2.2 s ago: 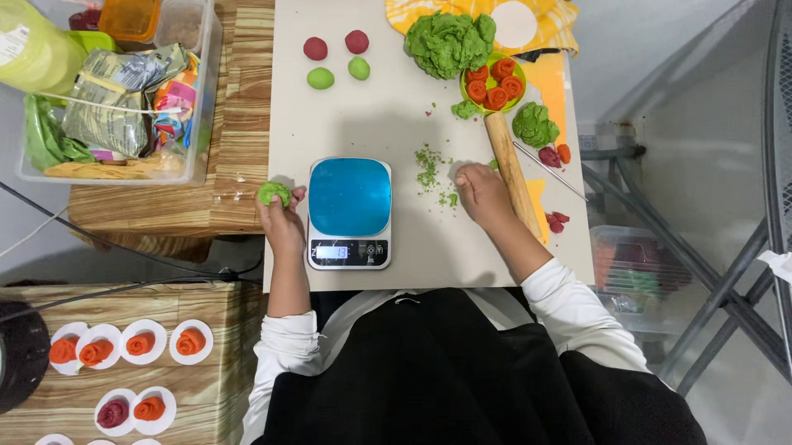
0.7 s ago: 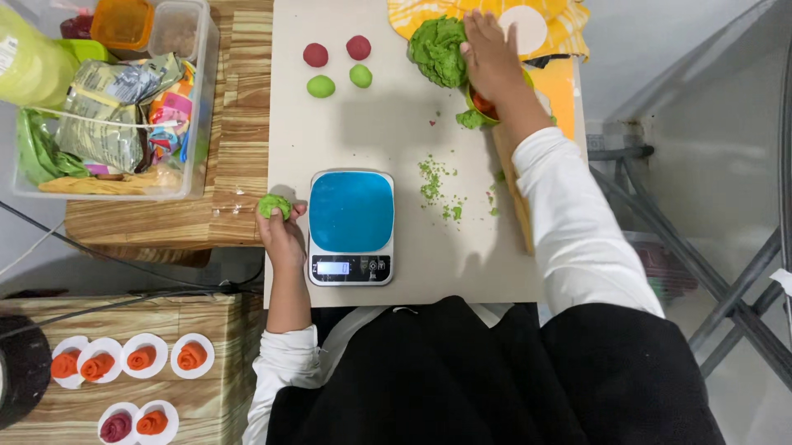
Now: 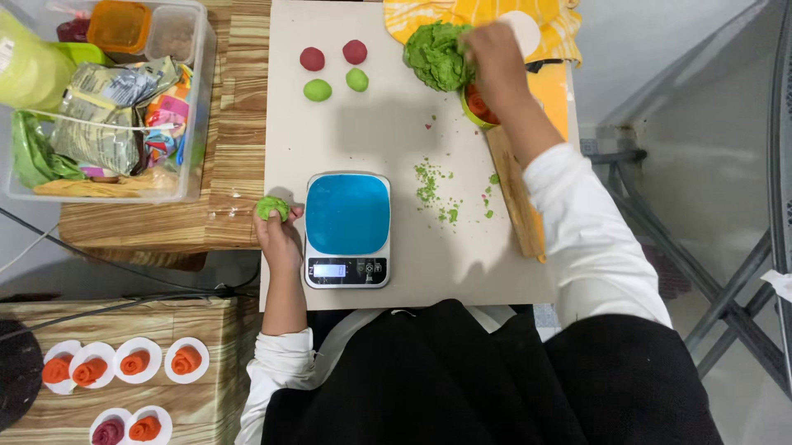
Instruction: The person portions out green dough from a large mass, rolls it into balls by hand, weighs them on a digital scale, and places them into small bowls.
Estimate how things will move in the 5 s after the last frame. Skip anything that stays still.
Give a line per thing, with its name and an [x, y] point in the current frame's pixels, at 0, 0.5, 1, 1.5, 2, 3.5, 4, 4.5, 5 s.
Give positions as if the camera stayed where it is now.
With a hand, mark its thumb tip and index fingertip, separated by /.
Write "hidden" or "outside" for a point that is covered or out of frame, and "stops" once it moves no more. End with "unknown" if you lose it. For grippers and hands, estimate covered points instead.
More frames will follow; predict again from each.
green dough ball being kneaded: [272, 209] [277, 208] [275, 207] [275, 208] [284, 212] [454, 273] stops
lime green plastic bowl: [485, 104] [485, 104] [485, 104] [496, 100] [525, 89] [460, 223] [458, 222] stops
bunch of orange dough roses: [519, 92] [519, 92] [519, 92] [519, 92] [519, 92] [519, 92] [519, 92] [468, 214] [469, 215]
bunch of orange dough roses: [479, 106] [479, 106] [479, 106] [479, 106] [479, 106] [479, 106] [457, 236] [454, 228] [455, 224]
left hand: [274, 209]/[273, 200] [279, 207]/[281, 204] [277, 207]/[275, 199] [277, 209]/[278, 202] [289, 217]/[286, 205] [447, 252]/[447, 232] [458, 247]/[454, 233] [457, 245]/[453, 227] [461, 229]/[447, 217]
right hand: [464, 40]/[469, 60] [445, 56]/[445, 28] [554, 98]/[546, 92] [526, 90]/[527, 91] [572, 81]/[577, 83] [494, 215]/[490, 216] [491, 229]/[474, 210] [469, 234]/[464, 201] [468, 237]/[450, 203]

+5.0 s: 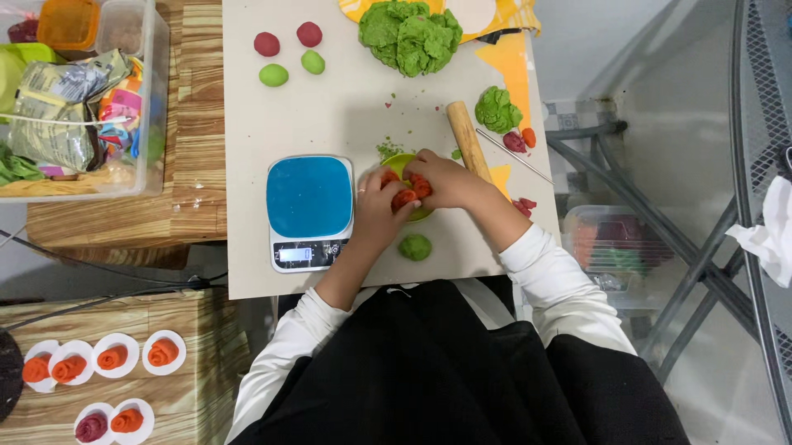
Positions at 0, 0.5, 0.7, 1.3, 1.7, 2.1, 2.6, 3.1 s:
bunch of orange dough roses: [421, 185] [469, 95] [482, 63] [474, 69] [477, 73] [472, 75] [440, 163] [366, 237]
bunch of orange dough roses: [400, 193] [410, 196] [411, 191] [413, 191] [411, 192] [398, 177] [397, 175] [357, 259]
left hand: [417, 201]/[404, 191] [414, 200]/[402, 178] [416, 193]/[402, 172] [420, 191]/[406, 177] [416, 192]/[404, 179] [414, 175]/[401, 171] [412, 169]/[402, 173] [381, 216]/[383, 188]
right hand: [425, 208]/[405, 177] [456, 119]/[457, 86] [474, 78]/[479, 49] [465, 89]/[468, 64] [469, 90]/[472, 71] [462, 92]/[473, 70] [440, 165]/[444, 149] [379, 245]/[370, 203]

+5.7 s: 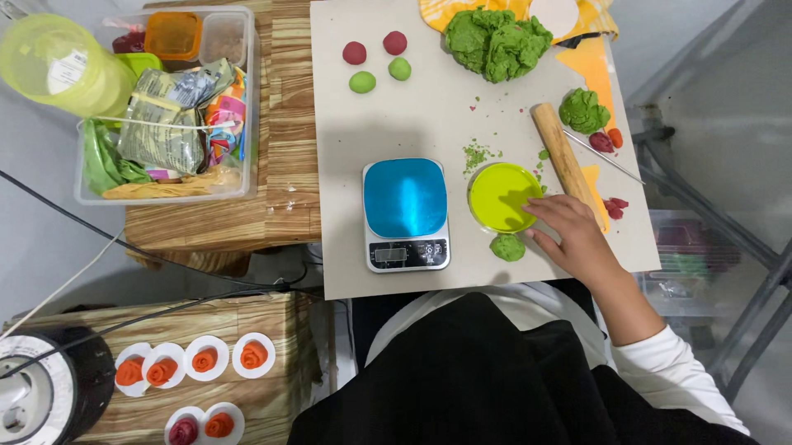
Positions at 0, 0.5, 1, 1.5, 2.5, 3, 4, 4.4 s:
green dough ball being kneaded: [507, 247] [507, 247] [503, 247] [505, 245] [475, 261] [442, 296] [400, 300] [392, 310]
lime green plastic bowl: [505, 197] [505, 197] [505, 197] [505, 197] [505, 190] [505, 227] [427, 262] [411, 267]
right hand: [528, 230]/[524, 207] [542, 225]/[535, 210] [509, 255]/[505, 237] [510, 258]/[516, 231] [519, 224]/[519, 223] [531, 254]/[529, 250] [483, 187]/[520, 127] [464, 146]/[476, 98]

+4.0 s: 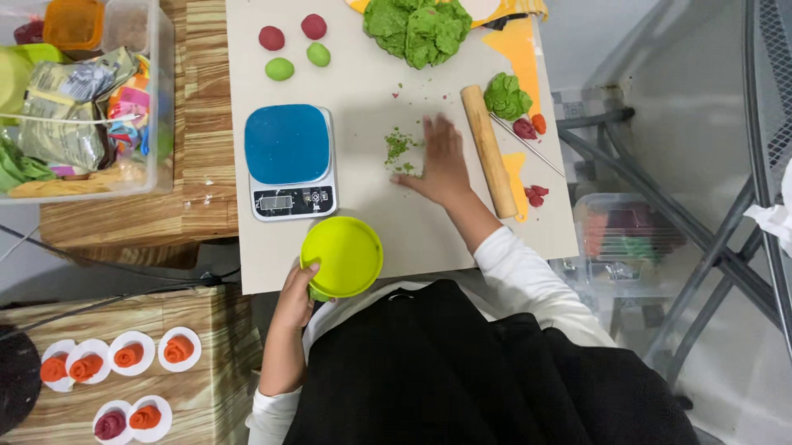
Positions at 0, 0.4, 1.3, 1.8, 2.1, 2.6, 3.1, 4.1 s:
green dough ball being kneaded: [319, 294] [313, 305] [290, 358] [266, 387] [285, 361] [289, 355] [288, 354] [270, 380]
lime green plastic bowl: [342, 257] [328, 262] [304, 312] [270, 346] [287, 320] [290, 311] [286, 312] [277, 335]
left hand: [321, 261]/[327, 256] [308, 276]/[314, 264] [289, 331]/[295, 315] [257, 361]/[263, 356] [276, 341]/[280, 335] [286, 329]/[292, 327] [284, 328]/[290, 326] [265, 347]/[274, 344]
right hand: [392, 181]/[426, 120] [380, 139]/[387, 88] [375, 224]/[364, 207] [365, 224]/[367, 193] [333, 253]/[343, 217] [297, 279]/[296, 251] [268, 309]/[252, 304] [324, 362]/[305, 341]

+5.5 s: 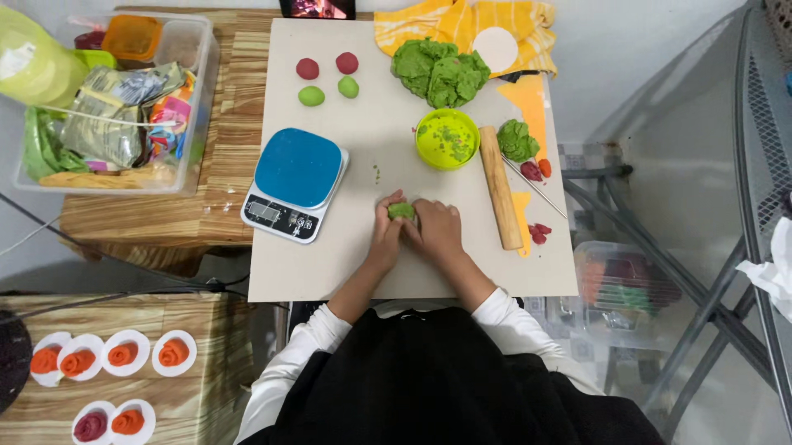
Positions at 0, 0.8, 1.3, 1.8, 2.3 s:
green dough ball being kneaded: [401, 211] [401, 231] [398, 233] [394, 240] [401, 224]
left hand: [396, 214]/[398, 198] [391, 212]/[389, 230] [395, 205]/[389, 213] [375, 210]/[387, 235] [411, 220]/[402, 215]
right hand: [397, 221]/[412, 211] [395, 243]/[411, 234] [390, 244]/[402, 231] [386, 251]/[406, 236] [406, 223]/[407, 231]

